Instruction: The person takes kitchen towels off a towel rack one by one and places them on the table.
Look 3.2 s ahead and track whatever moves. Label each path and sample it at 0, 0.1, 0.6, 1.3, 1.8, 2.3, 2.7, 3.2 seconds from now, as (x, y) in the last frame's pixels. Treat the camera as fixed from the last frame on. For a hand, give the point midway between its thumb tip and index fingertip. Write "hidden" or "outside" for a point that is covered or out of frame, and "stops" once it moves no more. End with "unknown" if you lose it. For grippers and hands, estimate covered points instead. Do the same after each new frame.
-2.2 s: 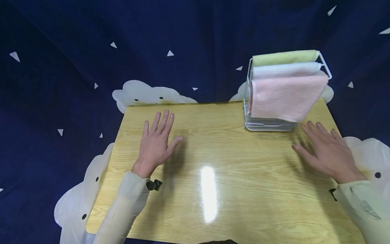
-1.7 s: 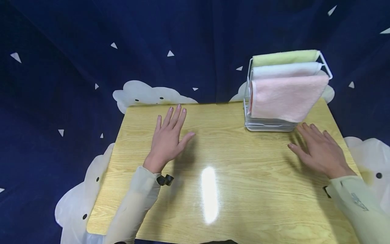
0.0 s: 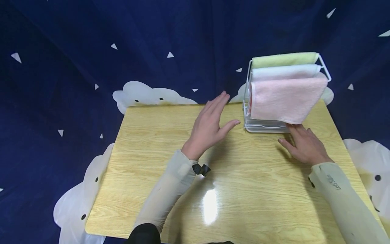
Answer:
left hand: (235, 108) (237, 107) (250, 97) (269, 88) (274, 84) (284, 82) (289, 84) (290, 86)

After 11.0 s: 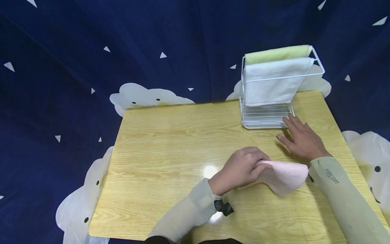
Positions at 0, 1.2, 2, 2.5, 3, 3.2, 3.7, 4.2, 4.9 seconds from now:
pink towel: (276, 176) (267, 160) (260, 149) (258, 149) stops
left hand: (272, 164) (264, 145) (260, 130) (259, 131) (255, 131) (254, 130) (245, 130) (243, 128) (235, 93)

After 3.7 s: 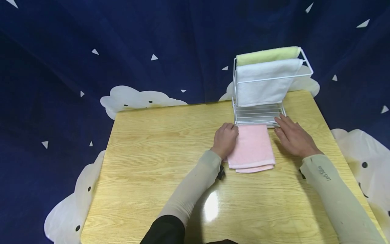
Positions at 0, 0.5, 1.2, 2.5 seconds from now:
left hand: (238, 131) (236, 129) (228, 95) (258, 67)

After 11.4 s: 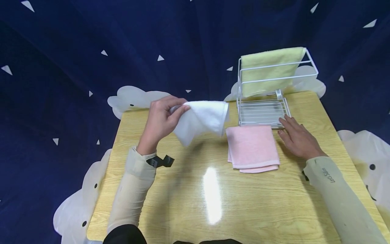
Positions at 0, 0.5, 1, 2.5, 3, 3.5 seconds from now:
white towel: (200, 121) (201, 134) (200, 145) (205, 165) (203, 157) (203, 153)
left hand: (191, 105) (192, 120) (192, 134) (200, 156) (201, 141) (203, 133)

